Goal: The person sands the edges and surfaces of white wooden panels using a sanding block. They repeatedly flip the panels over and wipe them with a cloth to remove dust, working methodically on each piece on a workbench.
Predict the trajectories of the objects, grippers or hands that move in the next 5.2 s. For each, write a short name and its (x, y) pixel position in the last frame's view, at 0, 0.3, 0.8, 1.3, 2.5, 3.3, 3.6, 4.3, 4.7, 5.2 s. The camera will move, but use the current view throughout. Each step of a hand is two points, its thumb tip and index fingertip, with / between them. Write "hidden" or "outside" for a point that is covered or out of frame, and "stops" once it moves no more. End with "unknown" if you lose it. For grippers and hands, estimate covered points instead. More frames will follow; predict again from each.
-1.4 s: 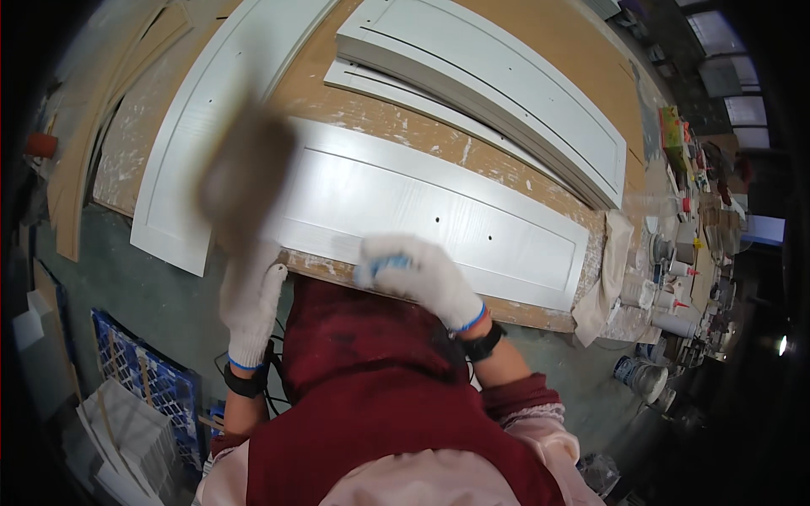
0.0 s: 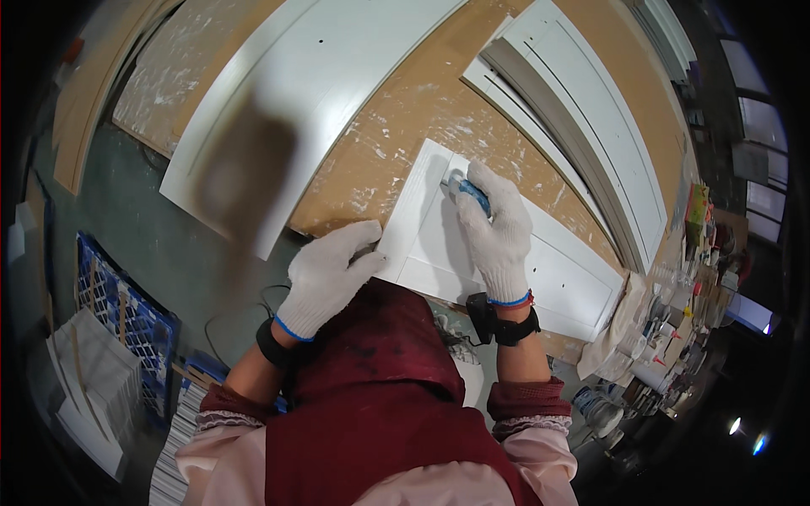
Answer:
blue sanding block: (470, 191) (456, 187) (460, 189) (468, 192) (477, 156) (466, 214) (455, 262) (427, 258) (387, 277) (394, 280)
left hand: (378, 261)/(372, 230) (382, 264)/(375, 231) (384, 264)/(373, 231) (385, 263)/(375, 230) (384, 264)/(374, 231) (376, 255)/(372, 238) (359, 258)/(355, 255) (359, 260)/(353, 276) (354, 264)/(350, 271) (342, 266)/(338, 269)
right hand: (461, 198)/(473, 167) (452, 194)/(456, 161) (454, 192)/(457, 166) (460, 194)/(467, 166) (457, 151)/(479, 139) (451, 210)/(461, 195) (443, 261)/(450, 241) (418, 258)/(422, 234) (381, 284)/(373, 251) (379, 292)/(361, 262)

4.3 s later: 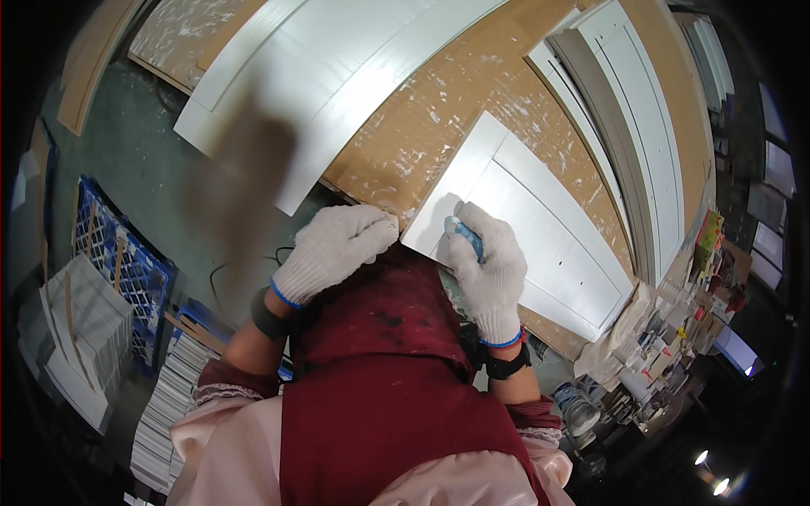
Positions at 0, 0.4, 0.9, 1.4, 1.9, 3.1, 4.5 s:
blue sanding block: (466, 235) (420, 248) (428, 253) (436, 258) hidden (494, 335) (593, 281)
left hand: (392, 227)/(380, 243) (386, 230)/(377, 236) (371, 231)/(363, 232) (369, 233)/(365, 225) (366, 236)/(362, 230) (466, 284)/(499, 265) (588, 300)/(592, 288)
right hand: (456, 234)/(464, 209) (412, 255)/(410, 219) (407, 263)/(394, 229) (430, 267)/(424, 232) (411, 281)/(398, 246) (505, 334)/(500, 325) (582, 345)/(600, 342)

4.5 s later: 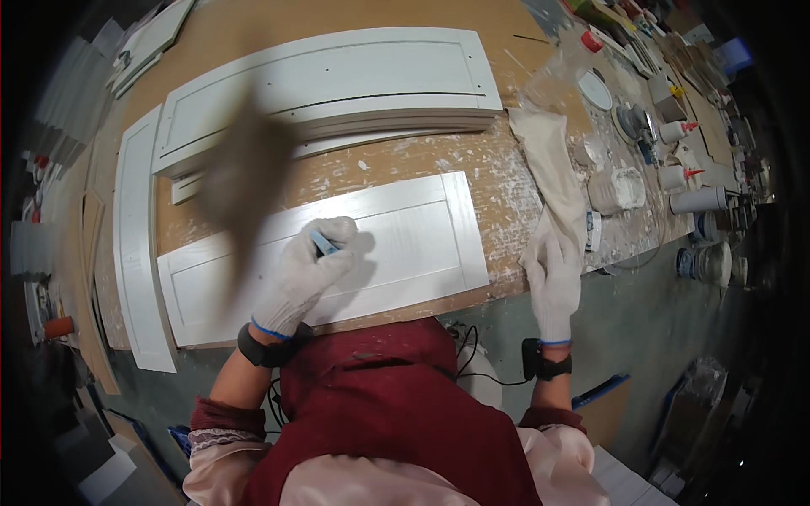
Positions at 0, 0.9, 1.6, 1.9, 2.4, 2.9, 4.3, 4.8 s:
blue sanding block: (323, 242) (343, 212) (346, 210) (343, 212) (350, 219) (351, 215) (365, 209) (369, 208)
cream cloth: (552, 177) (521, 184) (507, 196) (505, 193) (508, 206) (510, 216) (512, 220) (523, 221)
left hand: (352, 256)/(348, 241) (356, 218)/(341, 206) (359, 214)/(343, 204) (358, 216)/(344, 204) (360, 220)/(343, 209) (363, 221)/(345, 208) (366, 221)/(352, 203) (370, 219)/(355, 202)
right hand: (528, 259)/(544, 233) (472, 241)/(466, 244) (478, 287)/(477, 273) (461, 273)/(460, 263) (464, 279)/(460, 266) (473, 293)/(469, 283) (471, 281)/(477, 266) (527, 267)/(532, 265)

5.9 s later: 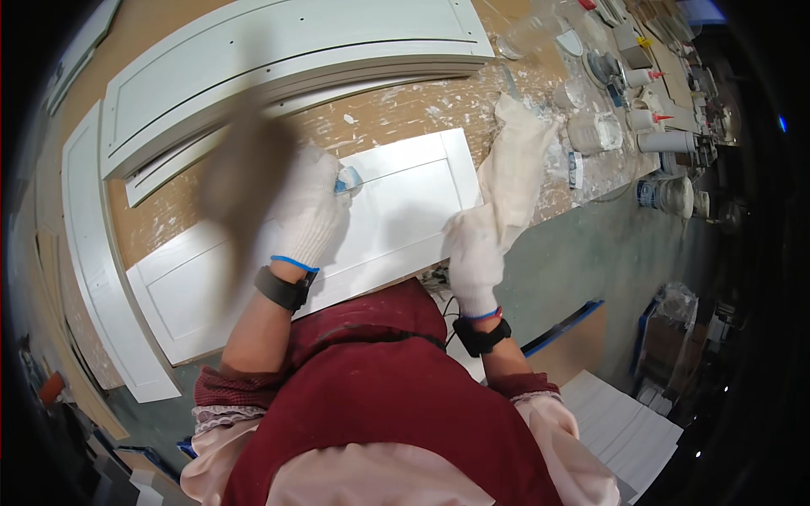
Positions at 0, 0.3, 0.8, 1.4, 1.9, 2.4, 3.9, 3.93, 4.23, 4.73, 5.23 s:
blue sanding block: (347, 181) (347, 179) (345, 184) (348, 189) (346, 189) (338, 186) (363, 216) (361, 214) (399, 251) (493, 231) (478, 221)
cream cloth: (513, 171) (530, 152) (520, 150) (517, 142) (515, 130) (507, 115) stops
left hand: (350, 188)/(335, 173) (350, 188)/(334, 172) (348, 190)/(332, 173) (344, 199)/(336, 178) (346, 194)/(334, 175) (347, 195)/(333, 177) (381, 220)/(382, 211) (385, 223)/(383, 218) (406, 282)/(394, 249) (273, 318)/(255, 285) (281, 323)/(253, 293)
right hand: (464, 225)/(475, 209) (518, 203)/(522, 195) (459, 192)/(464, 186) (458, 177)/(454, 168) (453, 167)/(453, 162) (443, 146)/(441, 145) (388, 251)/(383, 188) (385, 253)/(382, 189) (403, 264)/(406, 218) (491, 233)/(497, 214) (474, 225)/(476, 202)

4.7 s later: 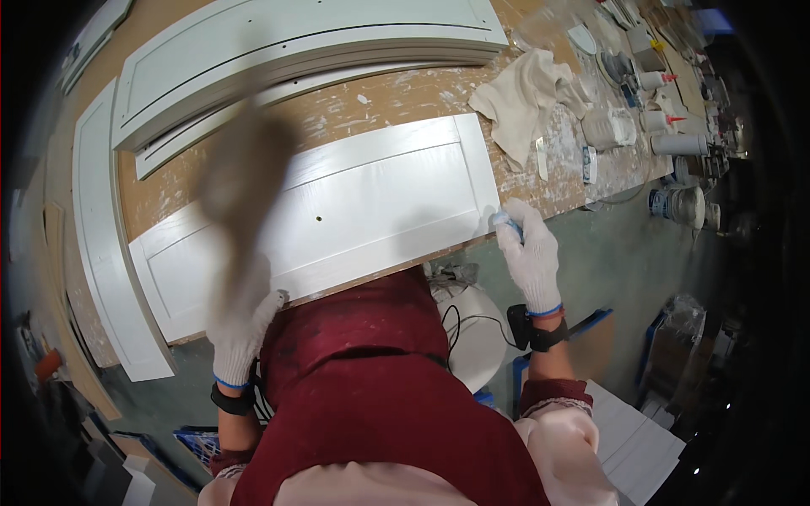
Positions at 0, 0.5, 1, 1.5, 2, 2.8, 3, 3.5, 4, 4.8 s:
white wooden panel: (291, 226) (291, 226) (291, 226) (291, 226) (291, 226) (295, 227) (299, 225) (316, 223) stops
blue sanding block: (506, 223) (490, 211) (473, 216) (468, 214) (465, 216) (462, 215) (453, 221) (460, 215) (438, 218) (408, 229)
left hand: (274, 299)/(258, 264) (282, 306)/(256, 272) (282, 305)/(257, 271) (283, 304)/(258, 272) (287, 306)/(266, 272) (188, 318)/(164, 308) (187, 317)/(159, 309) (188, 317)/(168, 309) stops
right hand: (504, 224)/(510, 205) (487, 215)/(489, 192) (467, 217)/(464, 194) (465, 214)/(464, 193) (463, 213)/(465, 194) (449, 218)/(462, 197) (443, 225)/(456, 203) (442, 216)/(460, 196) (422, 221)/(437, 198) (389, 235)/(399, 211)

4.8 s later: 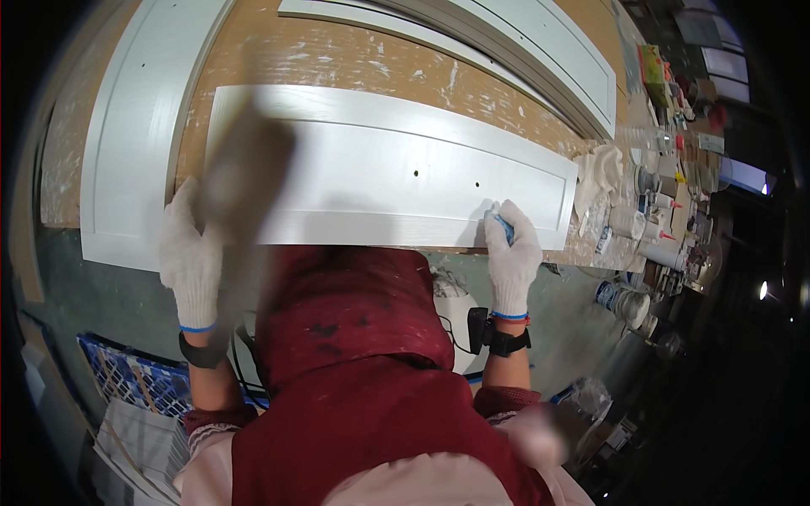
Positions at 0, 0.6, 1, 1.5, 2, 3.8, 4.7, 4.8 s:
white wooden panel: (437, 176) (436, 176) (425, 174) (417, 173) (415, 176) (364, 145) (354, 143) (357, 144)
blue sanding block: (501, 224) (414, 212) (447, 212) (423, 213) (394, 213) (391, 228) (251, 226) (297, 221)
left hand: (222, 207)/(186, 185) (225, 213)/(198, 189) (227, 208)/(221, 197) (228, 210)/(209, 191) (233, 208)/(211, 187) (229, 260)/(235, 191) (228, 256)/(229, 174) (231, 258)/(231, 177)
right hand: (486, 221)/(497, 206) (410, 213)/(419, 188) (430, 209)/(442, 189) (402, 211)/(409, 190) (374, 211)/(383, 185) (375, 214)/(396, 204) (253, 227)/(255, 189) (290, 218)/(302, 188)

